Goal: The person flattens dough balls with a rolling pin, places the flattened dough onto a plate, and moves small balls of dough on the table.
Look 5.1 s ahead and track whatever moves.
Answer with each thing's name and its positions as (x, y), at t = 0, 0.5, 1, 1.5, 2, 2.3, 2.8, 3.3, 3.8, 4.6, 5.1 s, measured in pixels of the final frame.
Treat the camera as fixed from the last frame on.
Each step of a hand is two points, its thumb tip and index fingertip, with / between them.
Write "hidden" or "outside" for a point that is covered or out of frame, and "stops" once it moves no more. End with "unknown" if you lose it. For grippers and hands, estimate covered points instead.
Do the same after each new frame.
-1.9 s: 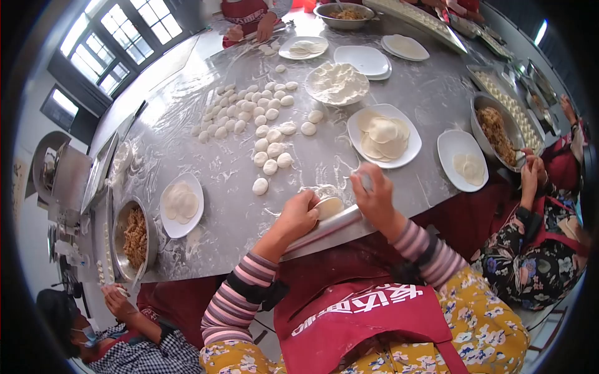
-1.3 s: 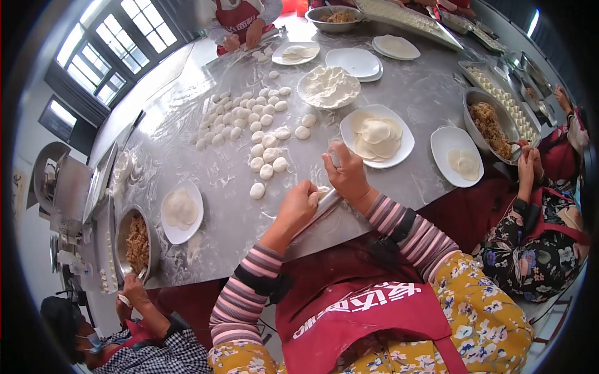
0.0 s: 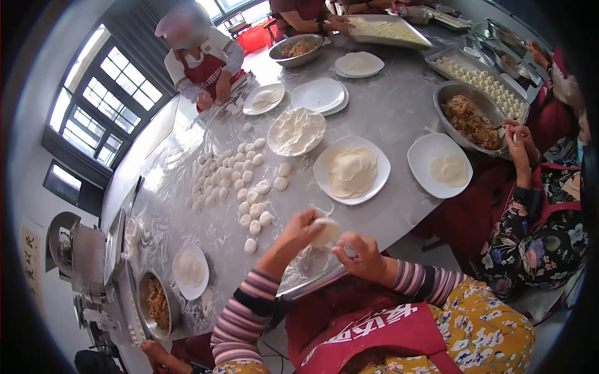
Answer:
metal rolling pin: (316, 280) (308, 286) (294, 280) (301, 263) (301, 273) (298, 261) (300, 269) (304, 279) (305, 282) (294, 262) (314, 282)
flat dough wrapper: (324, 232) (332, 177) stops
small dough piece: (250, 246) (248, 246) (298, 259) (303, 246) (302, 252) (303, 242) (304, 250) (304, 254) (306, 252) (301, 243) (316, 235)
left hand: (322, 223)/(322, 222) (259, 253)/(253, 240) (297, 251)/(291, 251) (304, 246)/(303, 245) (300, 252)/(296, 251) (302, 244)/(300, 244) (300, 247)/(297, 248) (298, 252)/(296, 252) (297, 253)/(299, 251) (293, 243)/(291, 245) (315, 224)/(309, 221)
right hand: (336, 250)/(342, 242) (330, 247)/(337, 238) (309, 229)/(314, 225) (305, 215)/(308, 210) (312, 221)/(315, 215) (294, 211)/(298, 204) (308, 217)/(311, 211) (324, 231)/(328, 224) (325, 231)/(329, 226) (297, 209)/(300, 203) (332, 244)/(338, 236)

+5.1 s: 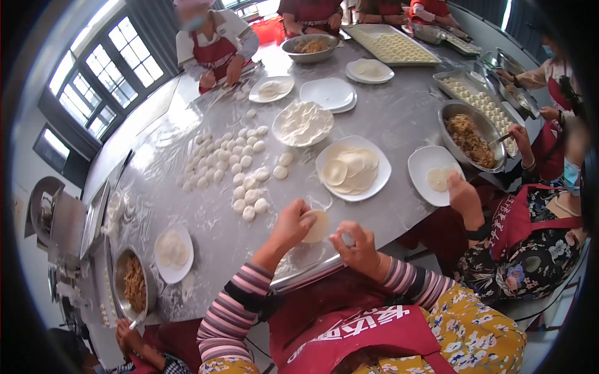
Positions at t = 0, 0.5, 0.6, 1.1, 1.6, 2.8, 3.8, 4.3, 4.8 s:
metal rolling pin: (312, 273) (301, 254) (297, 254) (298, 253) (300, 253) (305, 251) (294, 255) stops
small dough piece: (314, 226) (351, 170) (351, 170) hidden hidden hidden hidden hidden hidden
white plate with stacked wrappers: (353, 168) (353, 168) (353, 168) (374, 145) (414, 100) stops
white squarish plate: hidden hidden hidden hidden hidden (549, 107) (377, 161) (361, 160) (361, 160)
left hand: (314, 216)/(308, 212) (299, 260)/(290, 248) (300, 270)/(293, 254) (295, 267)/(290, 254) (297, 270)/(289, 257) (298, 271)/(292, 261) (292, 267)/(289, 254) (271, 258)/(266, 247) (187, 174)/(177, 176)
right hand: (333, 235)/(341, 228) (337, 206)/(334, 196) (334, 205)/(327, 195) (355, 174)/(344, 164) (364, 117)/(359, 111) (512, 86)/(504, 102) (392, 170)/(393, 172) (378, 195)/(381, 189) (328, 219)/(330, 197)

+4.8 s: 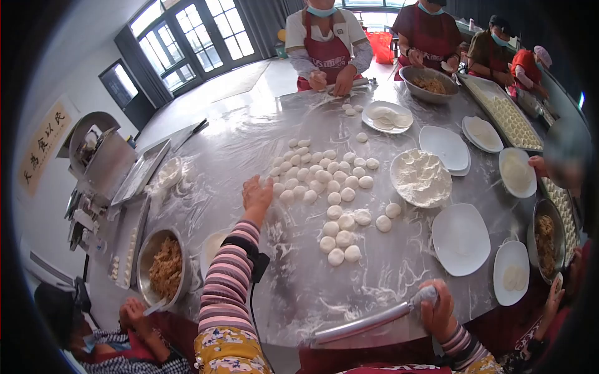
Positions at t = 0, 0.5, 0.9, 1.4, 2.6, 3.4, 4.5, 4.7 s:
metal rolling pin: (367, 323) (366, 320) (366, 324) (372, 334) (374, 335) (373, 338) (376, 331) (378, 327)
bunch of small dough balls: (280, 191) (303, 195) (345, 230) stops
small dough piece: hidden hidden (342, 281) (342, 281) (365, 295) (370, 301) (372, 302) (379, 301)
left hand: (271, 180)/(257, 175) (311, 183)/(304, 167) (346, 234)/(337, 211) (347, 287)/(334, 266) (365, 303)/(359, 297) (370, 308)/(369, 305) (375, 305)/(370, 304) (373, 310)/(370, 309)
right hand: (423, 302)/(435, 283) (418, 300)/(428, 282) (422, 300)/(433, 281) (428, 313)/(442, 296) (421, 302)/(427, 303) (419, 305)/(429, 305) (416, 294)/(427, 292) (417, 288)/(427, 287)

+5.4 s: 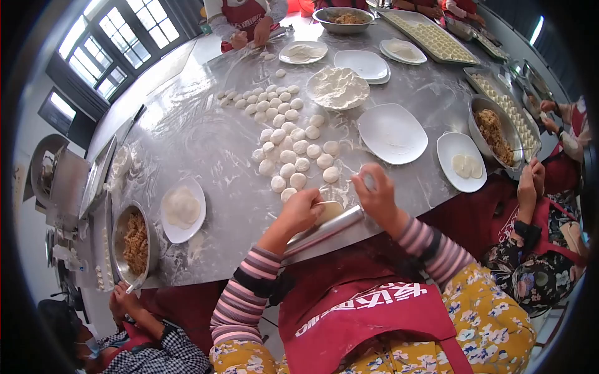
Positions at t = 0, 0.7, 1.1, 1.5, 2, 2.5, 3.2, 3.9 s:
metal rolling pin: (326, 221) (324, 219) (338, 236) (348, 234) (339, 237) (331, 229) (333, 238) (334, 233)
small dough piece: (328, 211) (318, 208) (332, 202) (387, 123) stops
small dough piece: (330, 175) (330, 175) (330, 175) (327, 177) (317, 209) (320, 212) (325, 215) (318, 212)
left hand: (321, 206)/(318, 205) (316, 210)/(315, 208) (338, 189)/(338, 185) (334, 190)/(342, 175) (323, 207)/(313, 202) (323, 211)/(317, 209) (321, 212)/(317, 212) (319, 212)/(313, 209)

